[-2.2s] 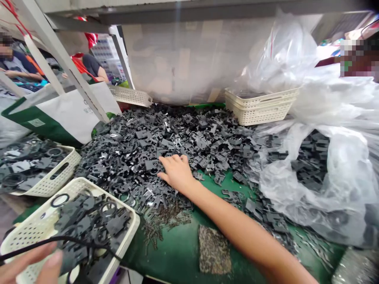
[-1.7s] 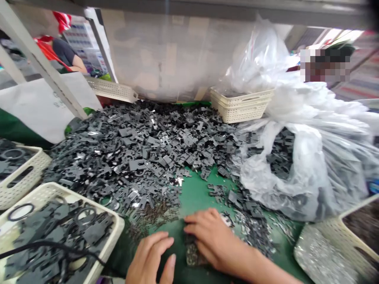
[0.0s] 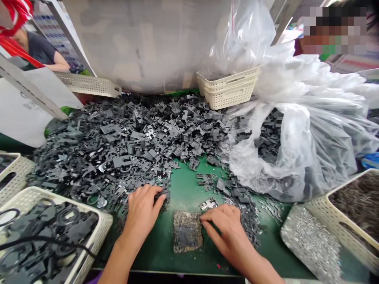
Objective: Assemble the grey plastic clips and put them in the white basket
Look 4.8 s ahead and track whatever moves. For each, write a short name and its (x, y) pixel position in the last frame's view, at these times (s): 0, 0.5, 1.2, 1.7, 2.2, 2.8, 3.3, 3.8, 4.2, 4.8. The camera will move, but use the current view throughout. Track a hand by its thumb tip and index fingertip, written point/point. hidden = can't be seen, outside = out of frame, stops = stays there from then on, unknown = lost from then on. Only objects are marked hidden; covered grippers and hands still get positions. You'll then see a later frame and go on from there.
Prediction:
small grey plastic slider: (162, 192) (164, 195) (176, 199) (185, 205) (188, 208) (202, 201) (194, 218) (189, 234) (188, 234) hidden
left hand: (161, 194)/(161, 190) (159, 196)/(162, 195) (171, 191)/(175, 197) (179, 207)/(181, 200) (182, 218)/(186, 212) (183, 191)/(185, 192) (183, 222)/(189, 212) (177, 245)/(177, 221) (177, 246)/(188, 237) (174, 245)/(178, 228)
right hand: (205, 221)/(201, 223) (200, 218)/(197, 221) (193, 208)/(191, 210) (191, 208)/(192, 201) (188, 210)/(190, 202) (203, 204)/(204, 211) (197, 221)/(203, 231) (194, 242)/(198, 250) (195, 236)/(197, 239) (180, 207)/(181, 212)

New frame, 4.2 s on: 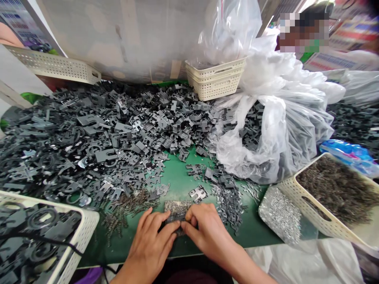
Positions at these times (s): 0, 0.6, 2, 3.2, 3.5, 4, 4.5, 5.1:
grey plastic clip base plate: (177, 225) (175, 222) (179, 227) (182, 230) stops
grey plastic ring lever: hidden hidden (166, 231) (171, 224) stops
left hand: (169, 233)/(179, 224) (166, 233)/(169, 217) (172, 229)/(167, 214) (174, 223)/(178, 215) (174, 224)/(177, 215) (174, 223)/(177, 216) (174, 224)/(178, 217) (175, 224)/(179, 218)
right hand: (186, 222)/(188, 225) (172, 197)/(173, 201) (179, 227)/(171, 218) (182, 216)/(179, 215) (177, 216)/(178, 217) (177, 216)/(185, 215) stops

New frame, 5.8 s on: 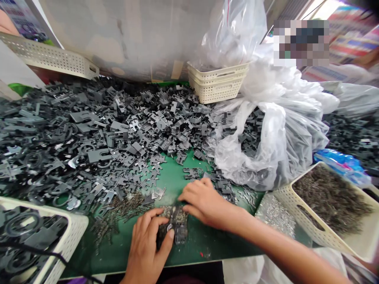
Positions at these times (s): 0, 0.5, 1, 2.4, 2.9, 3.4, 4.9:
grey plastic clip base plate: (179, 232) (179, 230) (175, 239) hidden hidden hidden hidden
grey plastic cover plate: hidden (209, 180) (178, 235) hidden hidden hidden hidden
grey plastic clip base plate: hidden hidden hidden hidden (175, 190) (167, 227) (170, 229)
left hand: (167, 230)/(168, 222) (163, 229)/(157, 216) (176, 238)/(171, 253) unknown
right hand: (187, 205)/(185, 201) (215, 185)/(214, 179) (189, 245)/(182, 234) (160, 251)/(155, 255) (176, 200)/(177, 199) (174, 226)/(167, 212) (182, 218)/(181, 214)

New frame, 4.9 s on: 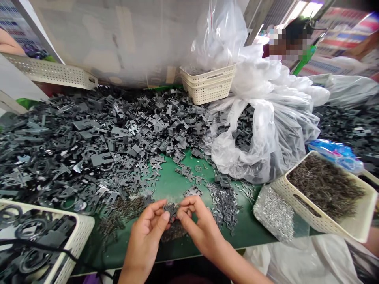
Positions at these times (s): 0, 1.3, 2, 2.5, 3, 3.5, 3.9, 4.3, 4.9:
small grey plastic slider: (172, 210) (228, 195) (226, 196) (221, 199) (191, 196) (184, 206) (178, 209) (172, 214) (168, 222)
small metal spring: hidden hidden hidden (200, 175) (167, 197) (138, 219) (139, 231) (140, 245) (142, 265)
left hand: (169, 211)/(166, 203) (208, 169)/(211, 169) (213, 164)/(210, 157) (196, 170)/(196, 168) (168, 196)/(166, 194) (137, 228)/(138, 221) (135, 250)/(139, 243) (135, 258)/(138, 251) (138, 272)/(141, 269)
right hand: (181, 212)/(180, 208) (231, 199)/(230, 205) (231, 199)/(229, 204) (226, 202)/(224, 208) (191, 202)/(192, 209) (189, 209)/(191, 216) (183, 211)/(185, 218) (177, 218)/(179, 224) (173, 227)/(176, 235)

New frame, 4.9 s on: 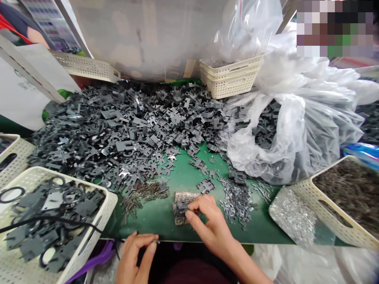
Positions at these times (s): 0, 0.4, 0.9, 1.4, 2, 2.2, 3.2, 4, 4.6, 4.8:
small grey plastic slider: (184, 207) (183, 217) (186, 226) (193, 215) (189, 217) (188, 210) (174, 205) (177, 205) (188, 209) (186, 208)
small metal spring: (158, 241) (157, 233) (162, 229) (160, 239) hidden hidden hidden hidden hidden hidden
left hand: (155, 245)/(157, 244) (153, 233)/(152, 231) (158, 231)/(156, 231) (155, 242)/(154, 239) (148, 201)/(147, 201) (148, 200)/(147, 198) (158, 197)/(159, 196) (169, 203)/(171, 208) (178, 219)/(177, 199) (178, 217)/(176, 199)
right hand: (188, 212)/(191, 219) (187, 221)/(189, 227) (192, 231)/(181, 226) (199, 220)/(194, 221) (191, 222)/(191, 232) (189, 213)/(191, 222) (179, 207)/(183, 212) (181, 207)/(186, 212) (196, 212)/(202, 220) (193, 214)/(197, 220)

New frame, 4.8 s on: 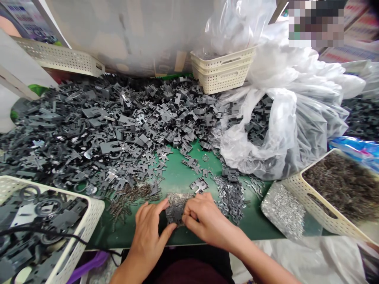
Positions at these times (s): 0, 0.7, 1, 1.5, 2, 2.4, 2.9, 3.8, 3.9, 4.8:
grey plastic clip base plate: (175, 215) (174, 214) (175, 214) (175, 213) (176, 214) (177, 215) (176, 214) (176, 212) (175, 213) (158, 207)
left hand: (170, 220)/(167, 201) (163, 222)/(164, 213) (162, 218)/(164, 217) (164, 217)/(165, 219) (162, 216)/(163, 223) (165, 217)/(166, 216) (169, 219)/(168, 201) (171, 219)/(178, 210) (170, 220)/(174, 208) (156, 215)/(162, 204)
right hand: (185, 216)/(189, 222) (185, 214)/(189, 219) (184, 215)/(188, 221) (182, 213)/(188, 219) (183, 215)/(189, 221) (184, 215)/(191, 223) (188, 215)/(190, 221) (182, 204)/(187, 208) (172, 195)/(177, 199) (77, 158)/(65, 158)

